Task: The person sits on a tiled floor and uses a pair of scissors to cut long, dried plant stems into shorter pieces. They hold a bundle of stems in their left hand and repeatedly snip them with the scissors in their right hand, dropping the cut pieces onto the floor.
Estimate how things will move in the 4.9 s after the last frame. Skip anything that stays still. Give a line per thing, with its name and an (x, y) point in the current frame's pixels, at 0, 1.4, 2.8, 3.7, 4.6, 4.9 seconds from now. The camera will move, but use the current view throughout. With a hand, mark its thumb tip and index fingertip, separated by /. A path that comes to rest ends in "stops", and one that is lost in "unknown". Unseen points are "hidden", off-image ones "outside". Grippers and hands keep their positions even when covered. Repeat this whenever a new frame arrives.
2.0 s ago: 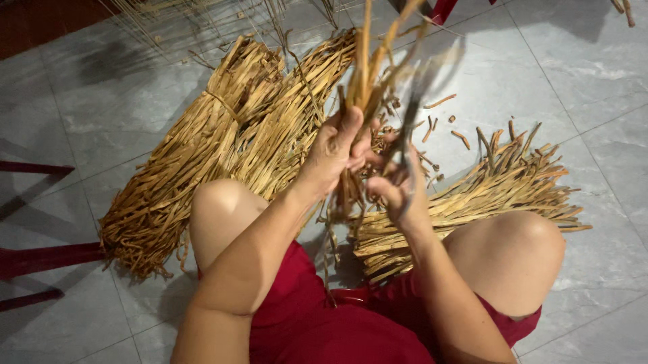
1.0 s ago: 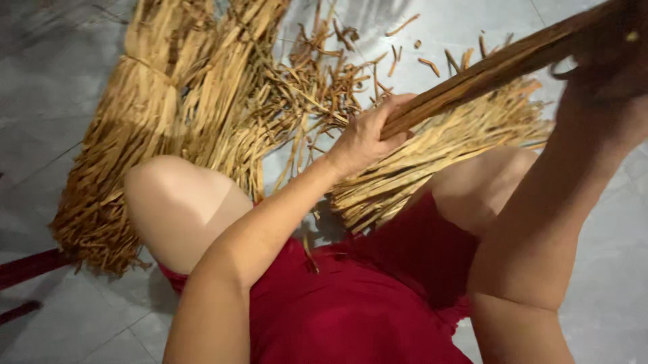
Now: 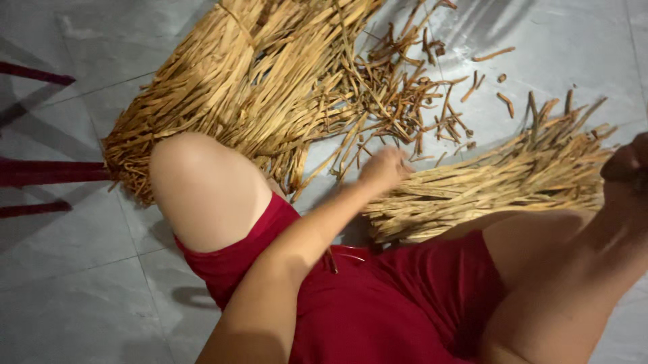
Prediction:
metal scissors: hidden (640, 89) (627, 84) (476, 100) (621, 103) (588, 113)
bunch of dried stems: hidden (288, 98) (250, 53) (391, 97) (399, 109) (398, 105)
left hand: (405, 172)/(402, 155) (289, 131)/(270, 118) (263, 62)/(253, 59) (391, 73)/(413, 89) (411, 134)/(424, 92) (407, 126)/(408, 120)

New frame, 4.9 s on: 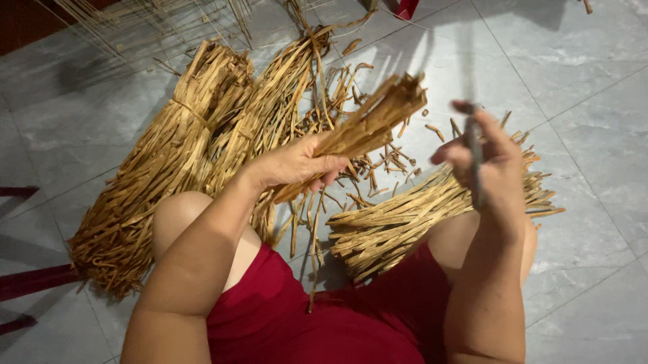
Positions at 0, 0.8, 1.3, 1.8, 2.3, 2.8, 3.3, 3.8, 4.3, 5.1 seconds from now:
metal scissors: (473, 126) (461, 115) (444, 133) (468, 122) (486, 116) (414, 143) (413, 138) (415, 131) (445, 123) (442, 115)
bunch of dried stems: (336, 147) (342, 155) (335, 147) (343, 150) (336, 155) (317, 133) (316, 137) (317, 138) (299, 121) (376, 153)
left hand: (346, 162)/(350, 157) (353, 164)/(359, 169) (355, 153)/(355, 149) (358, 164)/(364, 160) (350, 159)/(354, 162) (324, 121)/(327, 141) (332, 138)/(327, 115) (330, 132)/(318, 151) (308, 118)/(314, 133) (371, 162)/(362, 133)
right hand: (448, 155)/(462, 110) (422, 132)/(456, 110) (392, 145)/(426, 112) (414, 134)/(450, 107) (438, 127)/(477, 99) (393, 173)/(413, 123) (389, 166)/(408, 124) (395, 158)/(405, 132) (425, 138)/(432, 116) (391, 137)/(399, 126)

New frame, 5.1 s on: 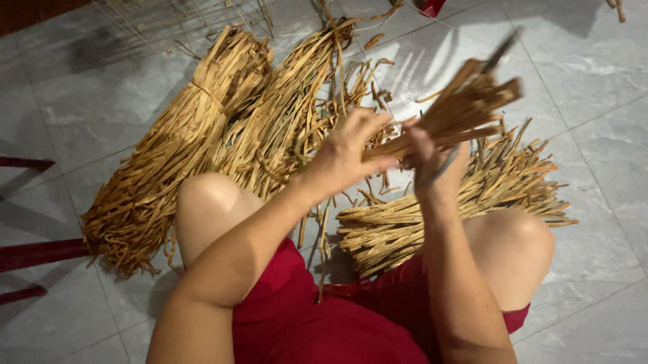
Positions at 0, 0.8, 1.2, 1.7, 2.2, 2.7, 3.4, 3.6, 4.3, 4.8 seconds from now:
metal scissors: (466, 111) (488, 127) (433, 158) (532, 129) (425, 137) (446, 132) (464, 138) (461, 135) (501, 128) (452, 135)
bunch of dried stems: (395, 147) (334, 114) (309, 118) (246, 96) (320, 103) (334, 126) (315, 116) (314, 119) (292, 112) (285, 108)
left hand: (389, 155)/(381, 126) (231, 28)/(242, 27) (228, 16)/(241, 10) (255, 45)/(276, 51) (338, 100)/(349, 90) (356, 129)/(351, 116) (334, 116)/(336, 112) (334, 123)/(338, 113) (314, 110)/(308, 125) (302, 103)/(310, 110)
right hand: (411, 131)/(420, 121) (435, 151)/(459, 112) (409, 143)/(412, 141) (510, 125)/(512, 122) (406, 171)/(420, 127) (423, 163)/(438, 122) (447, 153)/(450, 127) (442, 154)/(446, 128) (483, 144)/(479, 124) (447, 158)/(436, 136)

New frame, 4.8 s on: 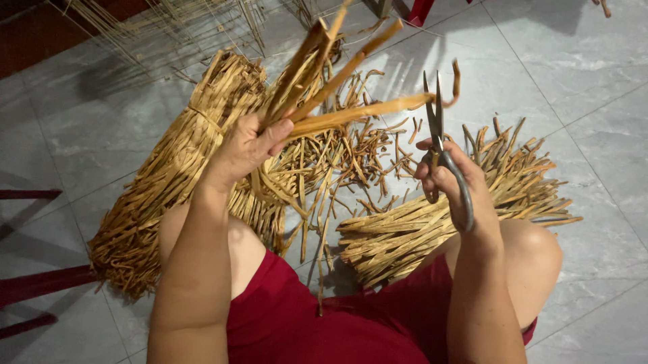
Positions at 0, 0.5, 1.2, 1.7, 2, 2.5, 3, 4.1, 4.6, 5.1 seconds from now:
metal scissors: (438, 147) (462, 138) (453, 137) (360, 175) (403, 147) (430, 141) (444, 135) (437, 159) (629, 204) (617, 214)
bunch of dried stems: (273, 129) (272, 136) (283, 151) (254, 126) (259, 127) (245, 126) (232, 125) (413, 154) (498, 181) (454, 220)
left hand: (290, 124)/(299, 129) (287, 132)/(297, 146) (296, 144)/(311, 151) (276, 111)/(290, 109) (288, 128)/(294, 123) (275, 129)/(280, 125) (265, 125)/(266, 121) (399, 206)/(406, 158) (419, 214)/(420, 191) (409, 264)/(411, 238)
right hand: (434, 170)/(424, 148) (453, 155)/(439, 143) (444, 152)/(433, 143) (369, 195)/(352, 181) (388, 160)/(387, 140) (410, 153)/(417, 134) (424, 148)/(427, 139) (400, 160)/(419, 139) outside outside/(641, 179)

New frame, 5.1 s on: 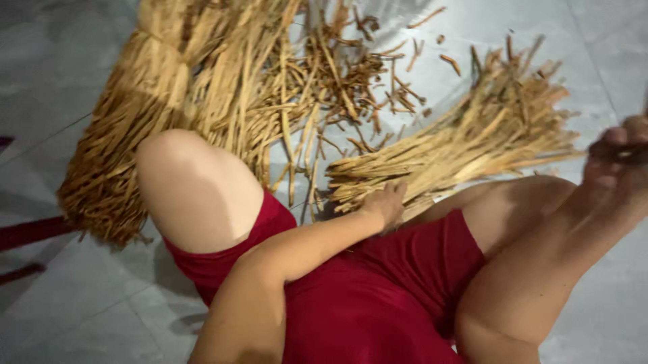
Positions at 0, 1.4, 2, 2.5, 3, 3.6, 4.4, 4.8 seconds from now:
metal scissors: (628, 152) (541, 46) (548, 48) (541, 55) (385, 98) (434, 119) (470, 67) (533, 56)
bunch of dried stems: hidden (236, 101) (206, 75) (189, 47) (353, 108) (388, 99) (346, 95) (357, 117)
left hand: (397, 208)/(399, 182) (229, 135)/(215, 121) (221, 108)/(213, 103) (197, 19)/(214, 26) (344, 68)/(373, 81) (387, 144)/(391, 70) (360, 99)/(370, 96) (365, 137)/(372, 123)
right hand: outside (515, 64)/(525, 48) (524, 67)/(532, 44) (498, 76)/(519, 45) (342, 148)/(386, 70) (385, 101)/(382, 90) (420, 87)/(447, 64) (479, 66)/(510, 48)

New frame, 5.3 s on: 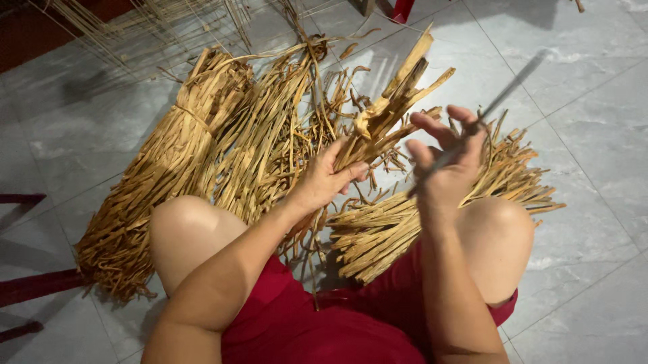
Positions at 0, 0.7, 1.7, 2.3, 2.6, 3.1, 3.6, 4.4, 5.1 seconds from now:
metal scissors: (472, 129) (479, 116) (432, 127) (459, 123) (489, 123) (461, 129) (454, 124) (451, 118) (438, 146)
bunch of dried stems: (356, 154) (370, 170) (380, 160) (345, 158) (327, 151) (330, 158) (338, 162) (338, 164) (303, 139)
left hand: (365, 167)/(362, 142) (362, 158)/(378, 154) (376, 181)/(375, 162) (366, 161)/(372, 159) (348, 147)/(352, 148) (353, 156)/(357, 150) (360, 156)/(372, 153) (363, 161)/(367, 171) (322, 131)/(321, 135)
right hand: (412, 141)/(455, 115) (421, 137)/(456, 108) (391, 139)/(393, 131) (416, 129)/(435, 110) (449, 121)/(469, 109) (408, 142)/(439, 119) (413, 132)/(439, 116) (405, 136)/(431, 115) (414, 164)/(430, 124)

